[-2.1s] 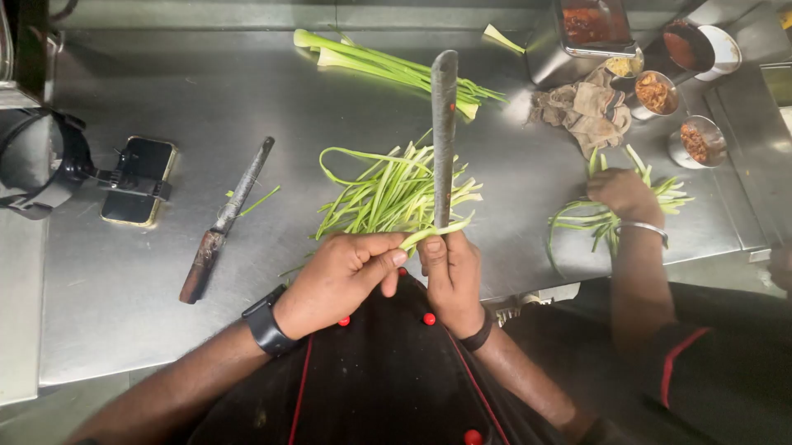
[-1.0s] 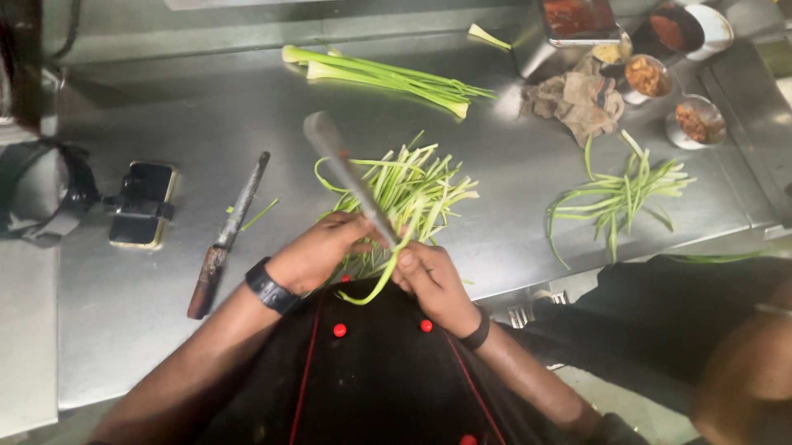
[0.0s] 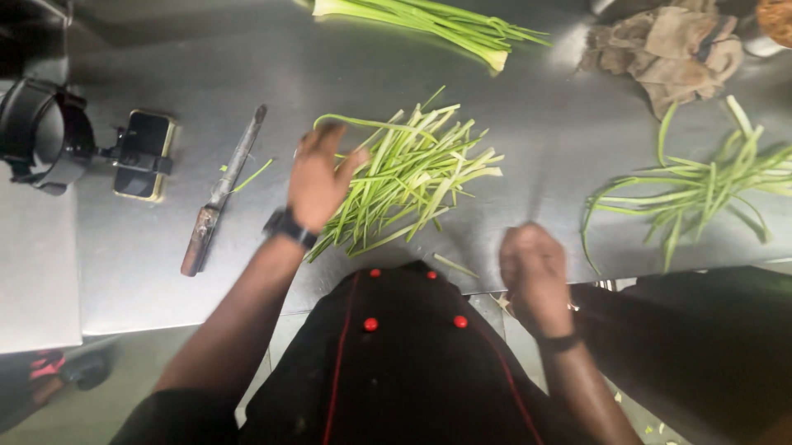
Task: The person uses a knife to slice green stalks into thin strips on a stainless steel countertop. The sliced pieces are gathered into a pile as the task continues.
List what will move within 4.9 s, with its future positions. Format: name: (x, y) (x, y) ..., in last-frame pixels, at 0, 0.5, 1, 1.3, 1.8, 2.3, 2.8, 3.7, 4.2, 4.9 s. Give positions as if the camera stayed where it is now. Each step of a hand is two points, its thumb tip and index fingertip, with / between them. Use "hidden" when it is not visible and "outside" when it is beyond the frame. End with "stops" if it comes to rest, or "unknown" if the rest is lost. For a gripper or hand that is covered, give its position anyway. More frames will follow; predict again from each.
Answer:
long knife with red handle: (535, 210) (525, 208) (454, 224) (509, 160) (496, 257) (504, 323) (470, 196) (338, 49) (425, 83) (417, 96)
green stalk with white bulb: outside outside outside outside outside outside (164, 71) (320, 177) (369, 210) (363, 213)
left hand: (363, 156)/(342, 128) (379, 220)/(389, 199) (298, 255)/(290, 238) (300, 195)/(298, 186) (300, 24)/(298, 3) outside (125, 76)/(105, 59) (314, 191)/(323, 118) (331, 251)/(349, 220) (323, 251)/(347, 233)
right hand: (524, 230)/(514, 259) (509, 263)/(523, 270) (473, 250)/(483, 238) (477, 217)/(490, 208) (456, 303)/(454, 293) (451, 342)/(455, 336) (425, 258)/(432, 252) (335, 188)/(342, 174) (417, 196)/(427, 185) (377, 206)/(412, 201)

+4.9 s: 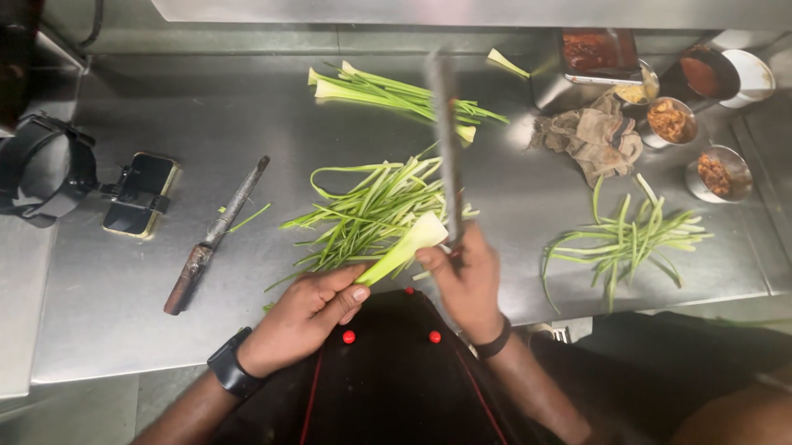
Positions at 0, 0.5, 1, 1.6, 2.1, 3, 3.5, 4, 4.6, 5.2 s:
long knife with red handle: (449, 161) (378, 186) (391, 176) (349, 189) (347, 184) (317, 200) (319, 197) (304, 202) (337, 191) (383, 258)
green stalk with white bulb: (396, 257) (383, 263) (387, 257) (394, 238) (388, 231) (384, 233) (374, 243) (355, 256) (391, 223) (364, 188)
left hand: (365, 291)/(380, 276) (352, 293)/(376, 273) (343, 292)/(357, 256) (353, 285)/(370, 250) (346, 278)/(363, 256) (341, 278)/(362, 262) (339, 285)/(356, 261) (326, 266)/(347, 263) (409, 179)/(420, 161) (375, 178)/(380, 172)
right hand: (417, 248)/(442, 244) (385, 265)/(397, 250) (396, 253)/(397, 253) (381, 254)/(390, 258) (373, 260)/(378, 273) (356, 269)/(366, 273) (366, 257)/(368, 278) (355, 261)/(359, 280) (372, 263)/(376, 270) (433, 290)/(430, 307)

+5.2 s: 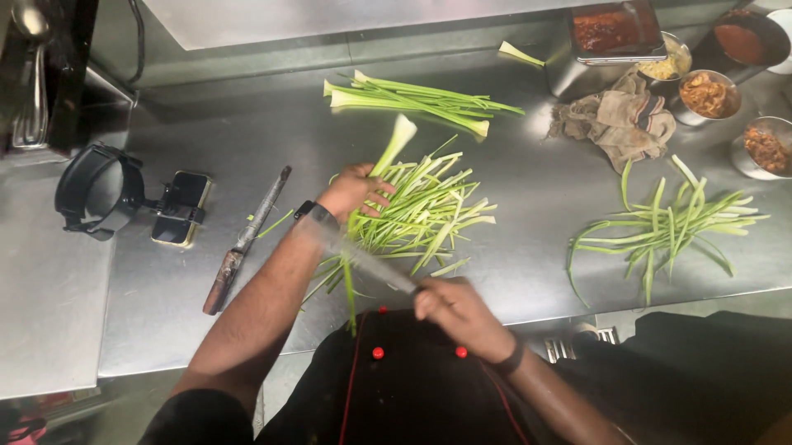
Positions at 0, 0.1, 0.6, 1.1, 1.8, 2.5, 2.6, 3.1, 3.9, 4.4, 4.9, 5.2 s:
long knife with red handle: (371, 263) (432, 222) (461, 159) (376, 203) (359, 202) (413, 201) (408, 201) (381, 174) (322, 224) (354, 192) (357, 189) (321, 200)
green stalk with white bulb: (366, 192) (377, 177) (391, 251) (360, 283) (373, 256) (288, 223) (309, 226) (361, 258) (363, 264) (361, 259) (364, 256) (366, 252)
left hand: (377, 180)/(384, 174) (377, 182)/(380, 176) (353, 280)/(380, 250) (318, 310)/(353, 281) (330, 292)/(361, 258) (274, 240)/(294, 220) (282, 252)/(304, 231) (345, 288)/(363, 258) (346, 296)/(364, 262) (325, 294)/(348, 257) (323, 289)/(347, 259) (331, 282)/(354, 256)
right hand: (419, 295)/(422, 312) (455, 273)/(448, 298) (439, 249)/(445, 250) (375, 276)/(391, 255) (376, 266)/(380, 279) (416, 224)/(399, 242) (402, 228)/(396, 241) (374, 260)/(385, 256) (354, 278)/(359, 260) (361, 263)/(372, 259) (363, 263)/(371, 267) (343, 270)/(353, 268)

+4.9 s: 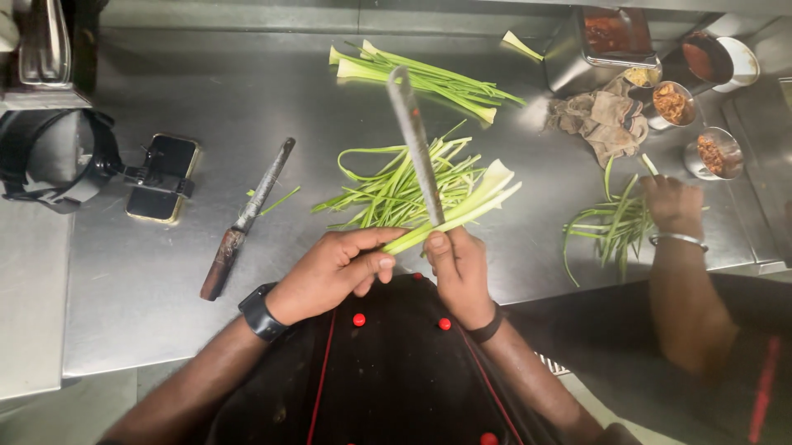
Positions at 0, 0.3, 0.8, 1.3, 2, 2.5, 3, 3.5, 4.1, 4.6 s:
long knife with red handle: (421, 161) (384, 170) (388, 176) (392, 169) (396, 172) (397, 178) (380, 182) (382, 175) (358, 189) (343, 191)
green stalk with white bulb: (433, 226) (432, 223) (435, 228) (424, 229) (423, 230) (414, 237) (417, 236) (395, 245) (411, 233) (405, 228)
left hand: (393, 258)/(411, 229) (400, 251)/(417, 227) (405, 250)/(423, 232) (398, 253)/(417, 231) (398, 251)/(419, 227) (388, 259)/(411, 232) (400, 260)/(414, 239) (374, 256)/(390, 241) (386, 253)/(401, 244) (381, 254)/(389, 246)
right hand: (429, 234)/(425, 239) (412, 240)/(409, 240) (416, 242)/(416, 240) (415, 240)/(418, 241) (415, 238)/(417, 237) (430, 233)/(425, 253) (411, 243)/(417, 254) (416, 237)/(416, 253) (405, 241)/(409, 255) (391, 243)/(403, 254)

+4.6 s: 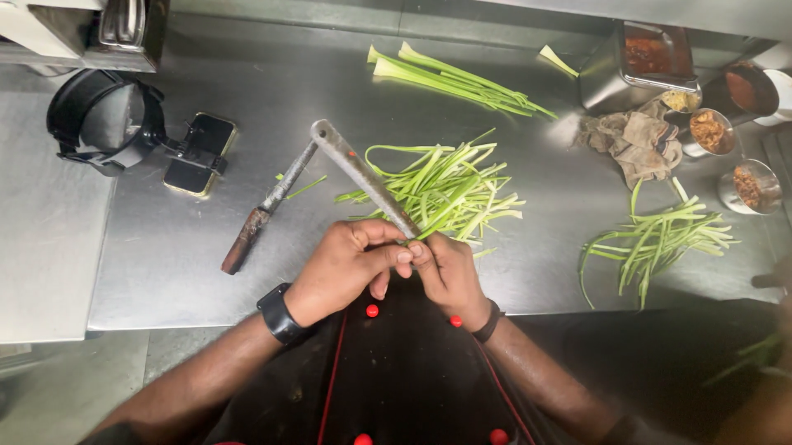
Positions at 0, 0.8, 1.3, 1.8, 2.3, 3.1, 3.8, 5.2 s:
long knife with red handle: (371, 188) (347, 275) (595, 226) (598, 217) (515, 163) (517, 193) (458, 195) (434, 188)
green stalk with white bulb: (428, 230) (419, 210) hidden hidden hidden hidden hidden hidden
split green stalk piece with pale end: hidden hidden (415, 207) (420, 199) (474, 233) (481, 251) (496, 244) (485, 236)
left hand: (403, 252)/(411, 246) (452, 153)/(464, 171) (338, 187)/(319, 165) (402, 194)/(403, 180) (459, 255)/(466, 225) (452, 272)/(472, 243) (479, 263)/(491, 235) (446, 254)/(466, 241)
right hand: (413, 243)/(423, 256) (407, 291)/(415, 289) (592, 253)/(563, 276) (592, 249)/(564, 269) (491, 237)/(490, 244) (482, 257)/(498, 250) (483, 254)/(479, 236) (459, 254)/(451, 253)

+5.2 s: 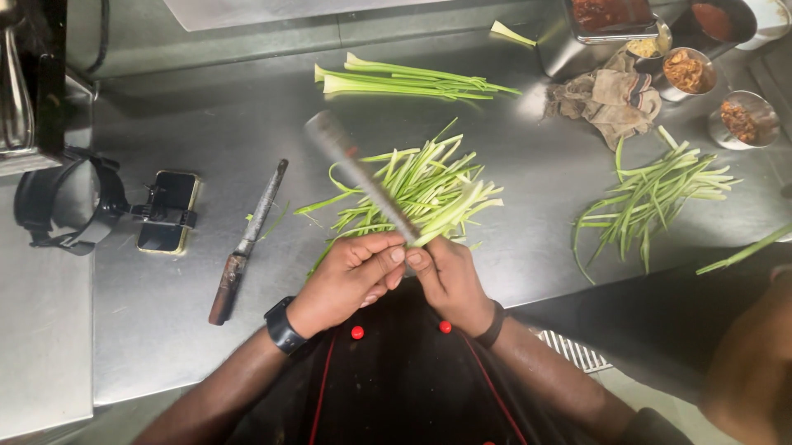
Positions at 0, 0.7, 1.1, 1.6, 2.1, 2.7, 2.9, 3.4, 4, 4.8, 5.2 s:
long knife with red handle: (374, 189) (374, 184) (384, 168) (332, 195) (348, 192) (359, 181) (341, 201) (385, 217) (478, 151) (451, 146) (443, 152)
split green stalk piece with pale end: (436, 227) (412, 241) (382, 247) (366, 253) (367, 257) (383, 258) (399, 234) (353, 204) hidden hidden hidden
split green stalk piece with pale end: hidden hidden hidden hidden hidden hidden hidden hidden (426, 217) (421, 233) (422, 237)
left hand: (397, 254)/(419, 236) (380, 261)/(403, 240) (350, 270)/(374, 238) (341, 261)/(360, 268) (337, 279)/(369, 249) (360, 194)/(396, 230) (418, 195)/(438, 205) (366, 180)/(368, 173) (406, 247)/(414, 238) (402, 252)/(420, 222) (392, 264)/(408, 236)
right hand: (410, 252)/(408, 250) (395, 252)/(399, 254) (393, 243)/(392, 262) (354, 261)/(361, 271) (358, 264)/(367, 269) (403, 238)/(404, 268) (405, 239)/(412, 266) (447, 245)/(446, 262) (459, 210)/(451, 217) (425, 231)/(442, 228) (430, 243)/(460, 218)

